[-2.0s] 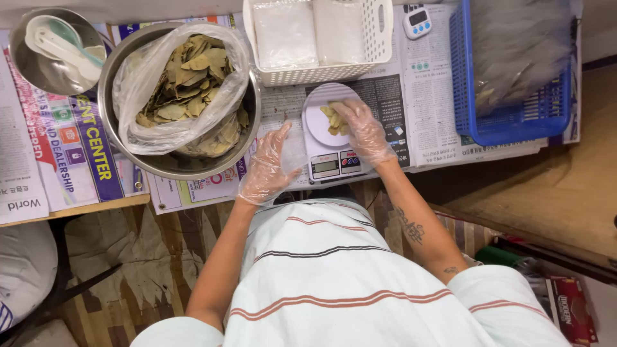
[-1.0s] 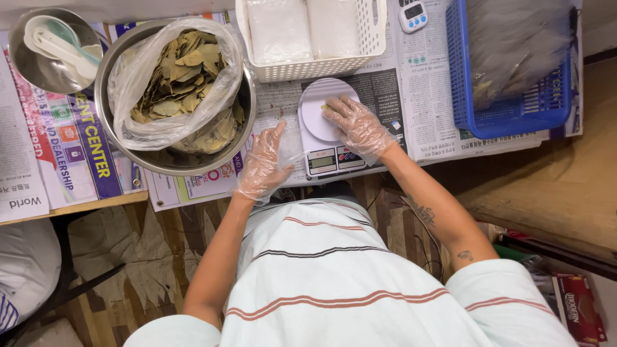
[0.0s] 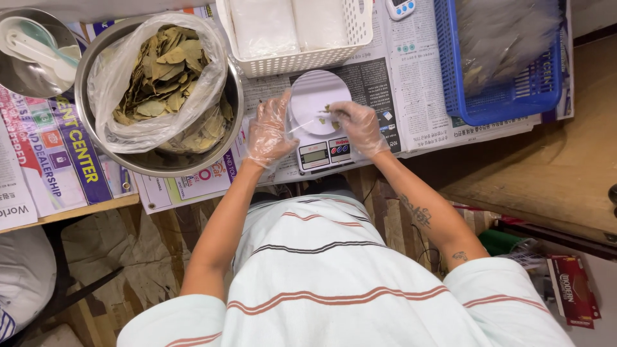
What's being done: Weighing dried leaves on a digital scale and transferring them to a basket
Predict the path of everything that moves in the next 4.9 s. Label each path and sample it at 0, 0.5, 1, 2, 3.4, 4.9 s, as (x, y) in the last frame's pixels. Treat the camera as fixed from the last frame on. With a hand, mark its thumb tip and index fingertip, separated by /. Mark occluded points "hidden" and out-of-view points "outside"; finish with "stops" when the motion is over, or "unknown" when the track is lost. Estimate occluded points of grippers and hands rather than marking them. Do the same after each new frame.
small bunch of dried bay leaves: (332, 118) (330, 112) (313, 121) (305, 125) (302, 122) (218, 160)
small clear plastic bag: (300, 125) (307, 122) (312, 123) (307, 124) (304, 111) (211, 153)
left hand: (294, 141)/(288, 94) (309, 134)/(307, 87) (310, 127)/(309, 83) (310, 136)/(301, 90) (297, 133)/(274, 99) (223, 177)/(218, 170)
right hand: (335, 112)/(330, 111) (329, 113)/(335, 100) (319, 113)/(322, 113) (347, 129)/(344, 133) (316, 116)/(303, 82) (181, 60)/(166, 63)

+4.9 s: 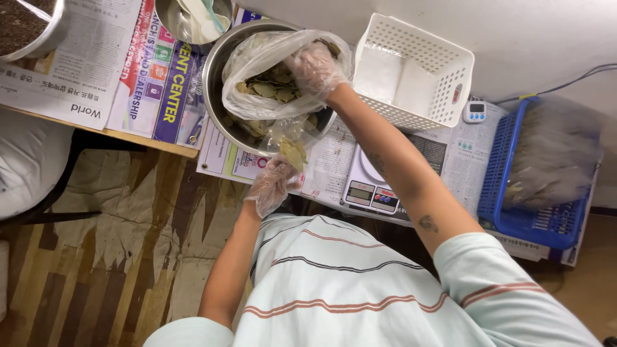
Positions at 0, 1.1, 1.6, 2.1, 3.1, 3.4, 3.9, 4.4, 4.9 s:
small bunch of dried bay leaves: (292, 152) (290, 142) (305, 144) (352, 151) (348, 145) (356, 153) (387, 163) (373, 166) (385, 163)
small clear plastic bag: (290, 144) (292, 137) (310, 137) (358, 142) (353, 137) (361, 143) (392, 157) (374, 164) (389, 160)
handful of dried bay leaves: hidden (320, 65) (394, 92) (393, 152) (402, 163) (409, 151) stops
left hand: (287, 168)/(287, 160) (288, 157)/(283, 155) (302, 159)/(297, 151) (346, 165)/(339, 159) (345, 159)/(337, 152) (350, 166)/(346, 161) (367, 175)/(368, 159) (367, 171)/(371, 163) (366, 173)/(374, 167)
right hand: (304, 62)/(290, 58) (313, 61)/(305, 56) (389, 85)/(388, 82) (391, 151)/(391, 143) (370, 154)/(370, 148) (421, 155)/(416, 153) (407, 165)/(407, 160) (378, 172)/(386, 166) (393, 159)/(399, 160)

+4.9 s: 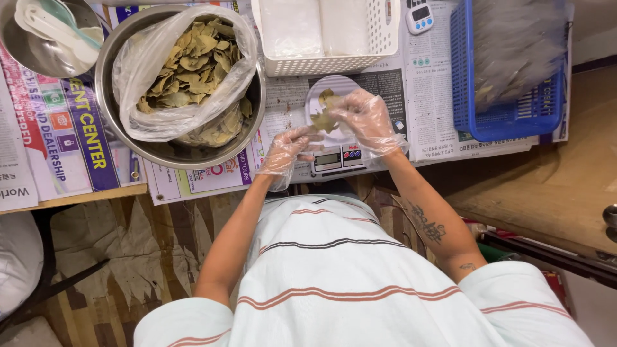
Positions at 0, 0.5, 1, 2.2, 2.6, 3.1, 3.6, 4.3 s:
small bunch of dried bay leaves: (324, 120) (312, 129) (292, 123) (304, 128) (309, 133) (287, 128) (297, 126) (310, 128)
small clear plastic bag: (326, 116) (314, 120) (293, 112) (307, 118) (312, 125) (288, 119) (300, 117) (317, 121)
narrow dried bay leaf: hidden hidden (362, 112) (360, 110) (321, 120) (297, 109) (311, 110) (323, 112)
oval dried bay leaf: (347, 121) (347, 121) (347, 121) (347, 121) (340, 121) (334, 122) (364, 107) (334, 131)
left hand: (311, 139)/(317, 128) (322, 143)/(319, 125) (298, 133)/(299, 121) (307, 138)/(312, 127) (313, 144)/(319, 133) (294, 143)/(296, 131) (303, 142)/(306, 130) (315, 142)/(318, 132)
right hand: (328, 114)/(335, 112) (328, 118)/(331, 117) (345, 116)/(367, 97) (365, 111)/(361, 104) (327, 119)/(331, 113) (331, 131)/(334, 122) (371, 105)/(374, 100) (345, 109)/(337, 109)

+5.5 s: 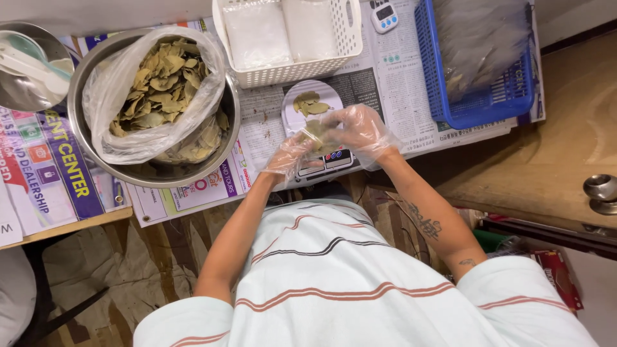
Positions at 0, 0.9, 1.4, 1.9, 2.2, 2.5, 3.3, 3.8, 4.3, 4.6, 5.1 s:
small bunch of dried bay leaves: (316, 134) (320, 136) (315, 141) (322, 137) (321, 147) (320, 134) (310, 148) (328, 135) (339, 124) (358, 117) (375, 117)
small clear plastic bag: (316, 133) (317, 134) (317, 140) (320, 133) (321, 146) (318, 134) (313, 143) (327, 131) (344, 119) (362, 113) (380, 118)
left hand: (316, 139)/(318, 125) (319, 154)/(323, 132) (316, 138)/(315, 127) (320, 135)/(321, 123) (328, 165)/(332, 158) (324, 145)/(325, 132) (304, 126)/(317, 122) (337, 148)/(333, 134) (341, 134)/(342, 132) (358, 128)/(354, 125) (380, 126)/(375, 123)
right hand: (323, 116)/(319, 118) (316, 145)/(325, 138) (321, 145)/(325, 135) (328, 123)/(330, 119) (329, 151)/(325, 138) (325, 134)/(329, 133) (321, 143)/(324, 139) (347, 129)/(336, 118) (371, 106)/(366, 108) (392, 104)/(375, 109) (400, 129)/(405, 120)

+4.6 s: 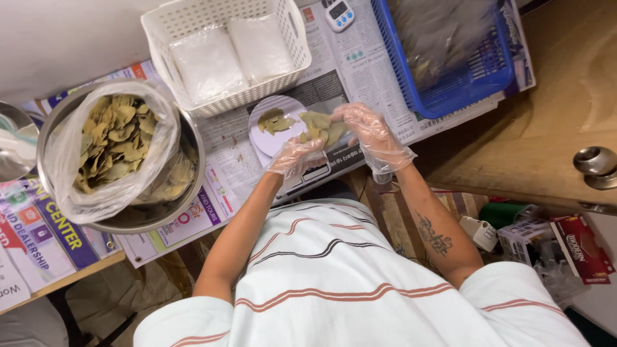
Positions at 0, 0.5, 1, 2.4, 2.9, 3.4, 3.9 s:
small bunch of dried bay leaves: (320, 129) (340, 124) (376, 121) (435, 88) hidden hidden hidden
small clear plastic bag: (323, 124) (345, 124) (382, 118) (425, 90) (407, 83) hidden hidden
left hand: (324, 138)/(323, 133) (348, 132)/(344, 128) (364, 127)/(349, 115) (426, 105)/(425, 76) (401, 93)/(403, 91) (402, 95)/(412, 51) (414, 64)/(412, 11)
right hand: (345, 116)/(332, 120) (365, 133)/(369, 124) (395, 123)/(401, 115) (431, 99)/(433, 90) (404, 112)/(426, 92) (397, 97)/(410, 88) (370, 87)/(397, 69)

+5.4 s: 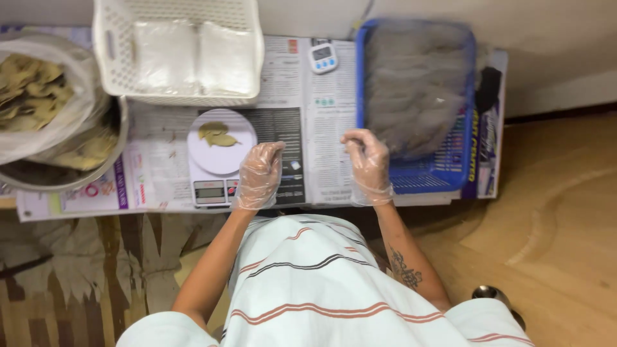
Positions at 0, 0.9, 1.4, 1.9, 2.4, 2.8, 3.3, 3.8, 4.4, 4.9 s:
small clear plastic bag: hidden hidden (197, 51) (196, 57) (178, 50) (147, 69) (168, 90) (188, 126) (186, 166) (148, 185)
left hand: (277, 154)/(284, 148) (151, 161)/(153, 150) (148, 165)/(155, 159) (148, 163)/(155, 154) (153, 152)/(161, 146) (146, 96)/(150, 71) (163, 97)/(169, 101) (199, 158)/(194, 160) (182, 165)/(176, 138) (154, 205)/(131, 157)
right hand: (351, 139)/(344, 135) (193, 90)/(185, 72) (181, 59)/(189, 66) (206, 65)/(197, 65) (170, 47)/(168, 45) (141, 61)/(150, 65) (160, 102)/(174, 91) (194, 123)/(203, 124) (194, 169)/(199, 147) (190, 166)/(189, 160)

